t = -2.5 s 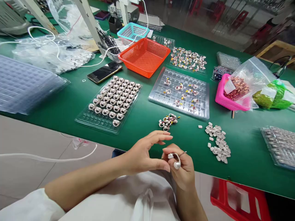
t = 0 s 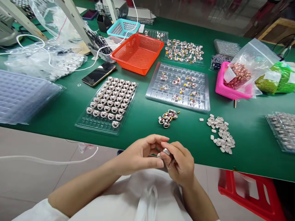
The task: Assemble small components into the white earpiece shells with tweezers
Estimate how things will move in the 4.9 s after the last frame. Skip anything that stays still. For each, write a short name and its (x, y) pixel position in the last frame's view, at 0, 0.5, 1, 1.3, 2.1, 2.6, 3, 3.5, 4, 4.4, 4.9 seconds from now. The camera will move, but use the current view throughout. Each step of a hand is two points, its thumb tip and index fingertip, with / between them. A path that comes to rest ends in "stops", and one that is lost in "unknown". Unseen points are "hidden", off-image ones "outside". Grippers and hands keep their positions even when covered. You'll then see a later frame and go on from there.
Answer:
white earpiece with closed shell: (165, 152) (162, 154) (159, 153) (139, 163) (107, 122) stops
white earpiece with yellow wired component: (166, 125) (166, 125) (166, 125) (166, 125) (166, 125) (166, 125) (166, 125) (167, 128) (172, 137) (168, 145) (165, 151)
metal tweezers: (170, 167) (168, 175) (165, 167) (150, 173) (157, 161) (156, 163) (185, 142) (183, 143) (181, 143) (177, 149) (175, 146)
left hand: (166, 163)/(169, 142) (165, 161)/(169, 149) (162, 167)/(166, 143) (139, 161)/(144, 155) (104, 124)/(107, 124) (102, 123)/(106, 124) (104, 126)/(109, 125) (158, 131)/(167, 124) (169, 142)/(173, 132) (169, 148)/(173, 142) (167, 154)/(172, 149)
right hand: (164, 154)/(160, 145) (161, 157)/(158, 147) (159, 157)/(154, 146) (144, 163)/(132, 151) (151, 155)/(144, 150) (151, 156)/(144, 153) (178, 136)/(173, 132) (169, 133)/(167, 130) (174, 141)/(175, 132) (172, 149)/(170, 138) (170, 152)/(168, 153)

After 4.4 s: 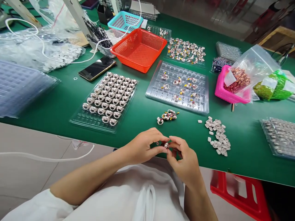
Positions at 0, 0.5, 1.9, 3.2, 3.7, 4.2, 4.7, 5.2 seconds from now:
white earpiece with yellow wired component: (166, 145) (164, 152) (164, 154) (162, 154) (160, 147) (165, 153) (165, 148) (164, 148)
metal tweezers: (175, 150) (174, 148) (177, 159) (175, 151) (174, 183) (177, 153) (181, 148) (177, 154)
left hand: (167, 149)/(172, 143) (166, 155)/(171, 151) (160, 154)/(167, 146) (159, 152)/(165, 152) (159, 143)/(163, 143) (163, 152)/(166, 150) (164, 151)/(165, 145) (164, 144)/(164, 142)
right hand: (170, 150)/(169, 138) (169, 153)/(166, 154) (168, 159)/(166, 161) (167, 157)/(167, 143) (160, 165)/(158, 161) (169, 152)/(167, 149) (171, 147)/(168, 143) (167, 149)/(163, 145)

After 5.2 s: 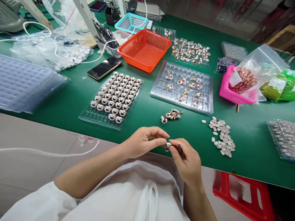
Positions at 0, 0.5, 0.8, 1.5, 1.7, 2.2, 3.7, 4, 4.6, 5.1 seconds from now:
white earpiece with yellow wired component: (168, 146) (168, 144) (167, 147) (168, 145) (168, 143) (167, 143) (168, 146) (166, 150) (164, 156) (168, 151)
metal tweezers: (181, 152) (181, 144) (179, 146) (179, 149) (179, 148) (180, 154) (182, 156) (180, 156) (179, 162) (182, 155)
left hand: (168, 141)/(168, 140) (168, 143)/(169, 141) (165, 142)/(168, 141) (166, 141)/(172, 138) (168, 143)/(170, 139) (167, 144)/(170, 144) (168, 147)/(173, 145) (170, 153)/(170, 145) (166, 163)/(164, 149) (169, 153)/(166, 150)
right hand: (171, 147)/(167, 143) (172, 144)/(169, 145) (170, 146)/(167, 148) (172, 147)/(169, 145) (172, 146)/(169, 144) (171, 147)/(168, 144) (169, 150)/(168, 147) (169, 152)/(167, 151) (165, 158)/(163, 158) (171, 152)/(169, 152)

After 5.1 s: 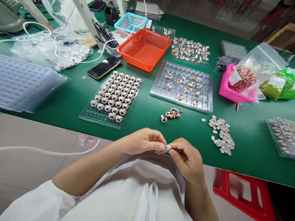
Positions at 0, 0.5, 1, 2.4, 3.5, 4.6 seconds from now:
white earpiece with yellow wired component: (168, 149) (168, 146) (168, 152) (165, 143) (165, 143) (163, 146)
metal tweezers: (182, 153) (180, 153) hidden (181, 150) (181, 146) (177, 154)
left hand: (169, 151)/(166, 148) (165, 155)/(164, 157) (169, 155)/(168, 152) (165, 141)/(173, 140) (165, 142)/(167, 138) (170, 147)/(164, 144)
right hand: (171, 150)/(169, 149) (174, 148)/(169, 144) (173, 147)/(164, 145) (170, 146)/(169, 145) (170, 145)/(171, 146) (167, 149)/(164, 149)

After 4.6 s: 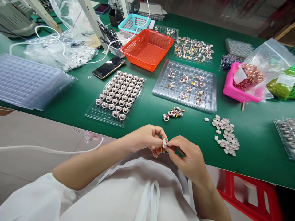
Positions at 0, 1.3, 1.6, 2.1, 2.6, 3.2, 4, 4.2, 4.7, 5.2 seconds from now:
white earpiece with yellow wired component: (165, 144) (167, 139) (167, 138) (166, 138) (165, 137) (165, 138) (164, 137) (164, 135) (165, 137) (165, 137)
metal tweezers: (178, 152) (176, 136) (175, 136) (174, 139) (177, 150) (187, 148) (201, 144) (202, 145) (196, 156) (202, 159)
left hand: (171, 145)/(166, 142) (165, 140)/(167, 140) (165, 140)/(167, 140) (163, 141)/(166, 141) (163, 140)/(164, 137) (166, 139)/(167, 139) (168, 136)/(168, 134) (169, 135)/(167, 134) (168, 138)/(167, 135) (167, 138)/(167, 137)
right hand: (169, 148)/(166, 147) (169, 138)/(168, 142) (168, 138)/(166, 140) (167, 139)/(165, 142) (168, 145)/(162, 143) (169, 145)/(162, 143) (195, 140)/(187, 133) (191, 140)/(187, 134) (187, 154)/(188, 147) (194, 153)/(187, 148)

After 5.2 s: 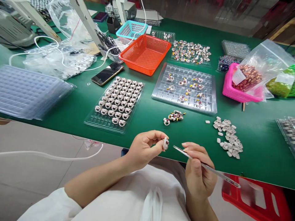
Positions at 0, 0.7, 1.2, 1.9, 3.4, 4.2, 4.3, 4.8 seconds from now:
white earpiece with yellow wired component: (166, 143) (170, 149) (173, 150) (173, 150) (168, 144) (169, 145) (168, 145) (172, 149)
metal tweezers: (206, 166) (188, 151) (189, 148) (188, 148) (200, 166) (199, 166) (199, 166) (185, 151)
left hand: (168, 144)/(168, 143) (171, 148)/(175, 145) (171, 150)/(179, 147) (174, 151)/(178, 148) (170, 143)/(170, 142) (171, 145)/(171, 145) (171, 145)/(171, 146) (178, 148)/(177, 146)
right hand: (196, 159)/(189, 154) (173, 149)/(175, 149) (173, 149)/(178, 149) (173, 149)/(178, 150) (192, 163)/(192, 157) (190, 163)/(187, 159) (191, 163)/(188, 158) (172, 152)/(173, 147)

